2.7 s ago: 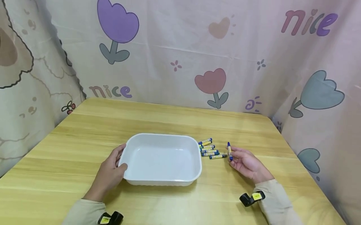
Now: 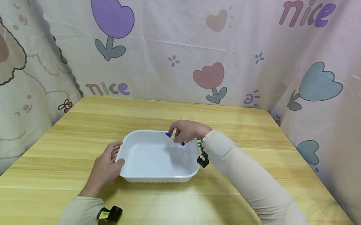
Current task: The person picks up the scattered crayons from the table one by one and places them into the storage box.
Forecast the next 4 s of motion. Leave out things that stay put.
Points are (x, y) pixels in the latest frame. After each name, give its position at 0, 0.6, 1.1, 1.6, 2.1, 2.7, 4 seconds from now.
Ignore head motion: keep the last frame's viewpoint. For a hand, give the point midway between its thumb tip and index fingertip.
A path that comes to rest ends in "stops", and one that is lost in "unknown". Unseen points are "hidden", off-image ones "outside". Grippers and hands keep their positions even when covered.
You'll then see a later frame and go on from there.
blue crayon: (175, 139) (162, 163) stops
blue crayon: (203, 137) (203, 137) (203, 137) (203, 137) (203, 137) (205, 134) (201, 126)
right hand: (167, 139) (179, 130) (196, 128) (202, 133) (203, 137) (204, 135) (197, 127)

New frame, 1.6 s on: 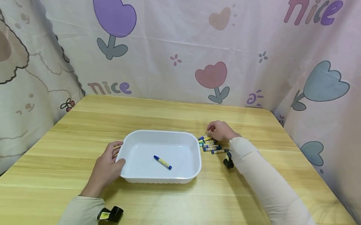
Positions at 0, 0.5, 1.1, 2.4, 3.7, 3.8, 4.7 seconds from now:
blue crayon: (204, 137) (205, 137) (207, 134) (203, 126) (185, 135) (183, 137) (172, 155)
right hand: (204, 133) (205, 137) (206, 135) (199, 127) (179, 136) (178, 138) (170, 143)

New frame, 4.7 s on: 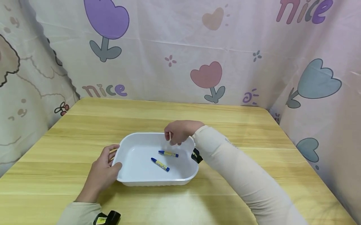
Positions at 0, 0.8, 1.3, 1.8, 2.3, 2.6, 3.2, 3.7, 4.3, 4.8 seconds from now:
yellow crayon: (202, 140) (202, 140) (202, 140) (202, 140) (203, 141) (204, 138) (202, 133) (199, 130) (194, 127) (191, 129)
right hand: (166, 144) (185, 132) (194, 134) (199, 143) (200, 143) (200, 140) (197, 135) (193, 132) (189, 128) (185, 130)

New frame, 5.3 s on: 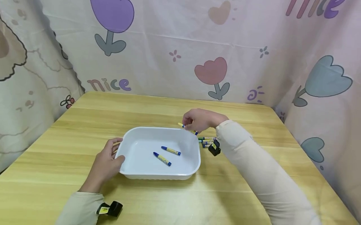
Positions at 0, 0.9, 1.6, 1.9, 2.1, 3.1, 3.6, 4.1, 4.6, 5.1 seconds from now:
yellow crayon: (188, 129) (172, 136) (163, 153) stops
green crayon: (207, 139) (207, 139) (207, 139) (207, 139) (207, 139) (207, 138) (208, 133) (207, 128) (199, 127) (189, 130)
right hand: (180, 129) (164, 136) (172, 129) (187, 127) (195, 129) (205, 138) (206, 133) (202, 127) (193, 126) (182, 130)

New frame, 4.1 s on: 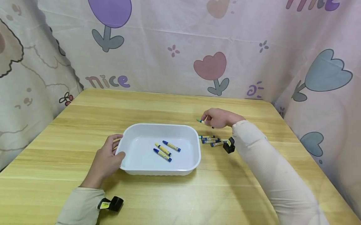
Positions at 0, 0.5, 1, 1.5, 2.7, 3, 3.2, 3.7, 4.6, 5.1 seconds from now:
green crayon: (206, 124) (198, 123) (188, 126) (180, 132) (174, 142) stops
light turquoise crayon: (207, 137) (207, 137) (207, 137) (207, 137) (207, 137) (207, 137) (207, 137) (206, 136) (207, 129) (203, 126)
right hand: (201, 123) (192, 122) (182, 126) (174, 133) (186, 125) (195, 128) (200, 133) (203, 137) (203, 129) (199, 127)

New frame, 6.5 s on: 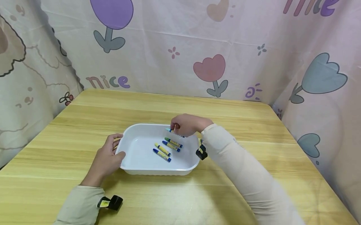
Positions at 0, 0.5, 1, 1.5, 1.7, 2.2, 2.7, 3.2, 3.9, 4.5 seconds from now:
light turquoise crayon: (175, 133) (168, 147) stops
gray-blue crayon: (209, 139) (209, 139) (209, 139) (209, 139) (209, 139) (208, 139) (207, 134) (203, 127) (194, 120) (182, 123)
right hand: (169, 132) (162, 138) (174, 129) (196, 128) (202, 132) (208, 139) (204, 135) (200, 127) (190, 119) (176, 123)

